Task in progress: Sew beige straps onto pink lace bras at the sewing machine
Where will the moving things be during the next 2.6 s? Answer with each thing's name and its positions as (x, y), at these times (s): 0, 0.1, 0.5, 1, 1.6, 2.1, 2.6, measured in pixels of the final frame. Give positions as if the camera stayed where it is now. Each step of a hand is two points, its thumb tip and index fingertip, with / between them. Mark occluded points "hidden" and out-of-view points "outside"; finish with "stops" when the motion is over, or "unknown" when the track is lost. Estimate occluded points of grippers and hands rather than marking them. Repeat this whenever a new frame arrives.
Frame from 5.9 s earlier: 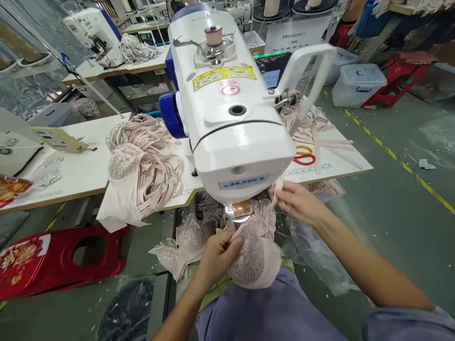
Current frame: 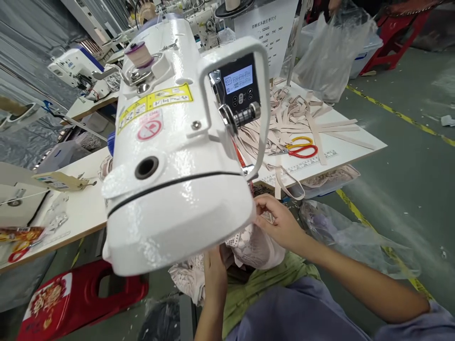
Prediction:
pink lace bra: (255, 246) (255, 245) (255, 244) (258, 247) (261, 270) (253, 267) (262, 261)
beige strap: hidden hidden hidden hidden (163, 260) (155, 288) (240, 265)
left hand: (211, 237)/(216, 221) (210, 236)/(214, 219) (207, 235)/(206, 219) (204, 231)/(212, 218) (118, 249)/(118, 254) (96, 264)/(105, 277) (241, 272)/(243, 277)
right hand: (253, 214)/(250, 210) (253, 214)/(250, 209) (254, 214)/(251, 208) (263, 231)/(261, 236) (283, 268)/(288, 276) (285, 234)/(290, 228) (242, 265)/(243, 265)

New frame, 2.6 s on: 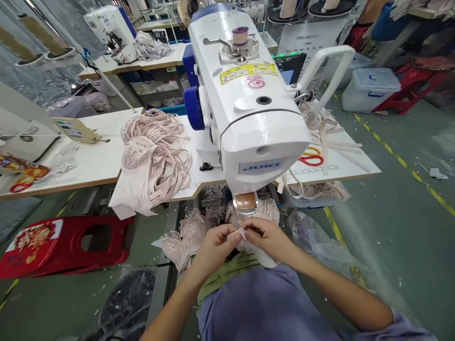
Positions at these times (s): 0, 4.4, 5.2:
pink lace bra: (259, 232) (253, 227) (256, 222)
left hand: (243, 233)/(240, 241) (249, 234)/(249, 227) (258, 235)/(257, 236)
right hand: (242, 232)/(241, 234) (263, 234)/(262, 228) (259, 238)/(259, 238)

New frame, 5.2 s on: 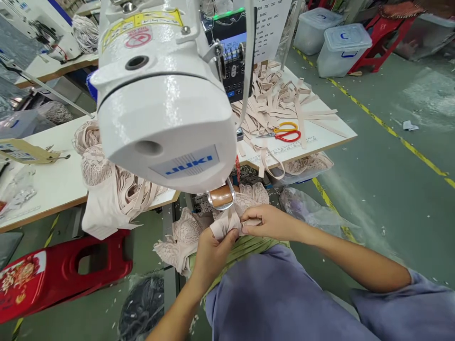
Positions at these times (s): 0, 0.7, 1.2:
pink lace bra: (238, 214) (233, 219) (219, 217)
left hand: (240, 228)/(241, 229) (229, 223)/(229, 223) unknown
right hand: (243, 230)/(244, 229) (243, 223)/(244, 226) (233, 198)/(240, 200)

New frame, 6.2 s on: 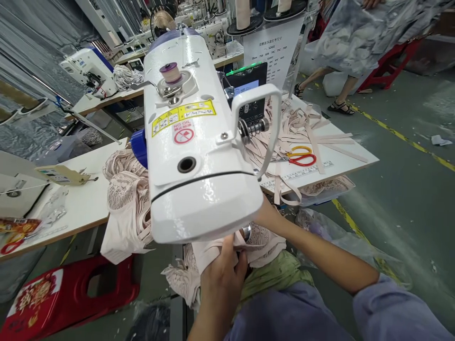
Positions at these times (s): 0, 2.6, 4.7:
pink lace bra: (238, 246) (273, 256) (268, 248)
red and yellow scissors: (297, 156) (297, 156) (315, 279)
left hand: (238, 251)/(231, 226) (254, 267)/(246, 278) (244, 250)/(245, 258)
right hand: (232, 201)/(230, 196) (279, 226)/(275, 212) (319, 282)/(302, 261)

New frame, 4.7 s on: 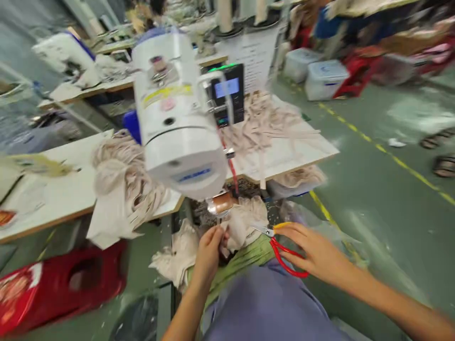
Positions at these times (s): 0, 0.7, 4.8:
pink lace bra: (243, 224) (228, 227) (217, 226)
red and yellow scissors: (279, 243) (254, 242) hidden
left hand: (223, 225)/(225, 234) (222, 233)/(223, 244) (222, 227)/(214, 206)
right hand: (280, 244)/(269, 230) (260, 243)/(249, 238) unknown

